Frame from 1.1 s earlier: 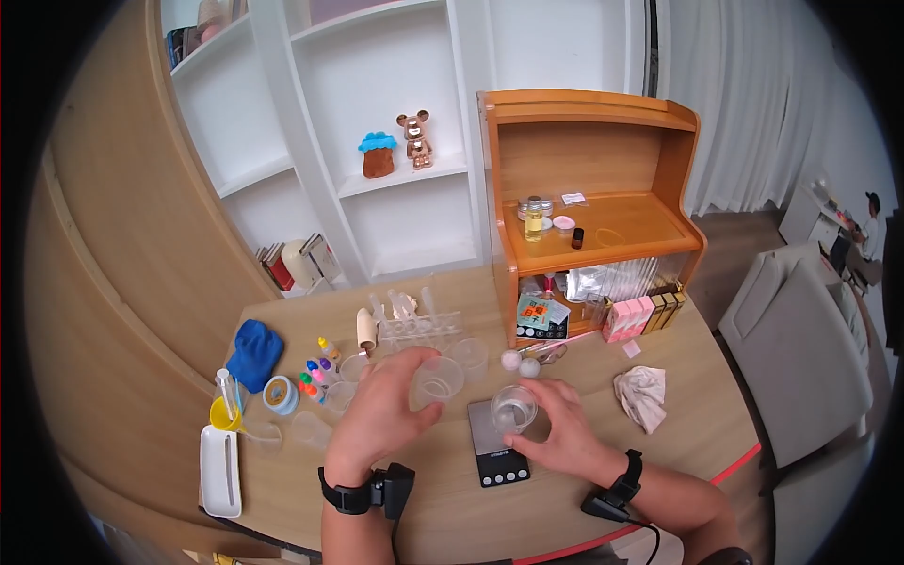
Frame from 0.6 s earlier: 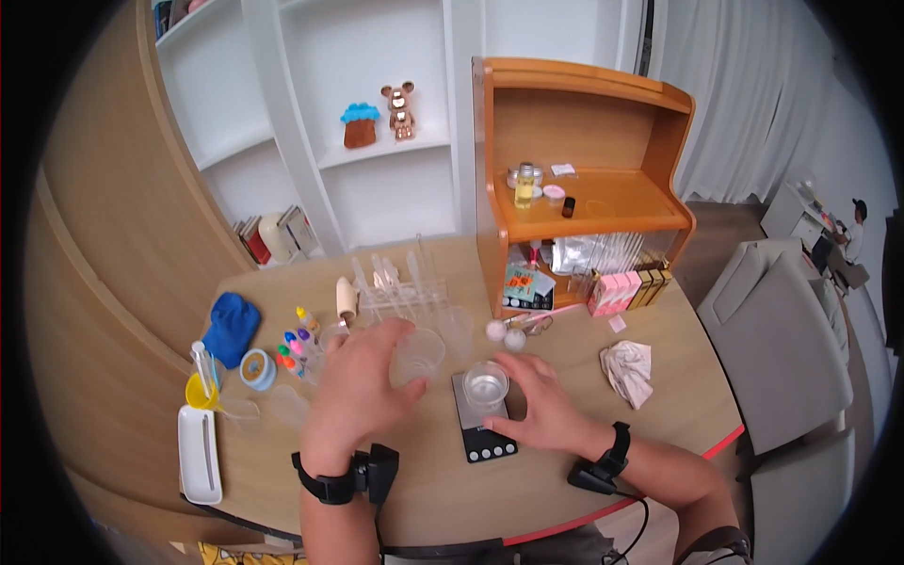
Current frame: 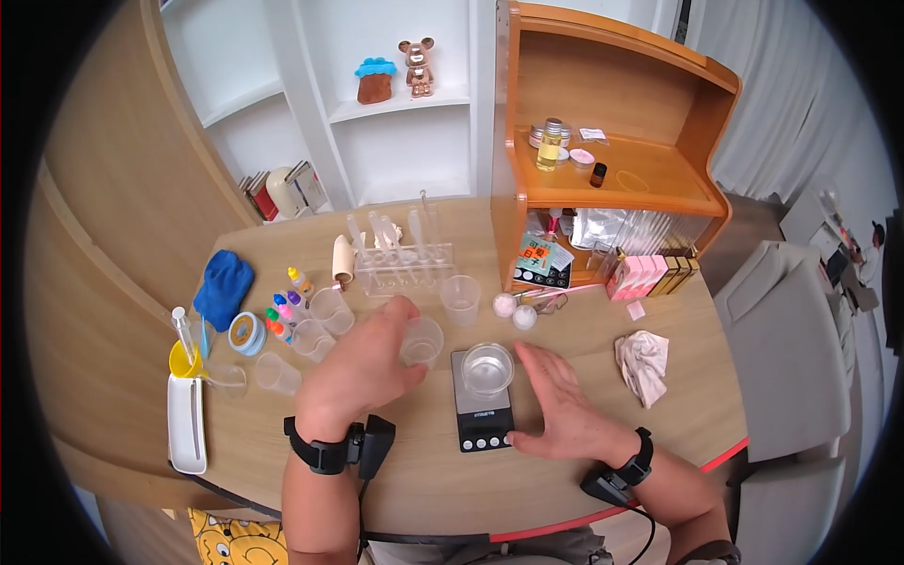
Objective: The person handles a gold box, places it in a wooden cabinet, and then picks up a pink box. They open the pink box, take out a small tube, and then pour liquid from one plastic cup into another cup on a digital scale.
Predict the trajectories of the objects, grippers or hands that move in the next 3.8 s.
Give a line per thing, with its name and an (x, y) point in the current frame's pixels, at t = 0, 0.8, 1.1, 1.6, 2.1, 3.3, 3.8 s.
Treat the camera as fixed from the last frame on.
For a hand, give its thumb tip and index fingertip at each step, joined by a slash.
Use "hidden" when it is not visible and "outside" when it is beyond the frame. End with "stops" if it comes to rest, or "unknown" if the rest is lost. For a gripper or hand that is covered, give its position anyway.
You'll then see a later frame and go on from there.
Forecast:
translucent plastic cup: (420, 343) (432, 340) (441, 339) (449, 342) (458, 351) (415, 310) (421, 312)
left hand: (419, 367)/(409, 320) (437, 372)/(431, 316) (442, 368)/(451, 311) (441, 373)/(453, 318) (447, 389)/(473, 328) (420, 337)/(404, 291) (353, 325)/(326, 285)
right hand: (512, 435)/(523, 344) (499, 415)/(506, 360) (500, 415)/(505, 362) (503, 414)/(507, 359) (505, 411)/(509, 358) (507, 413)/(509, 358) (510, 431)/(517, 352)

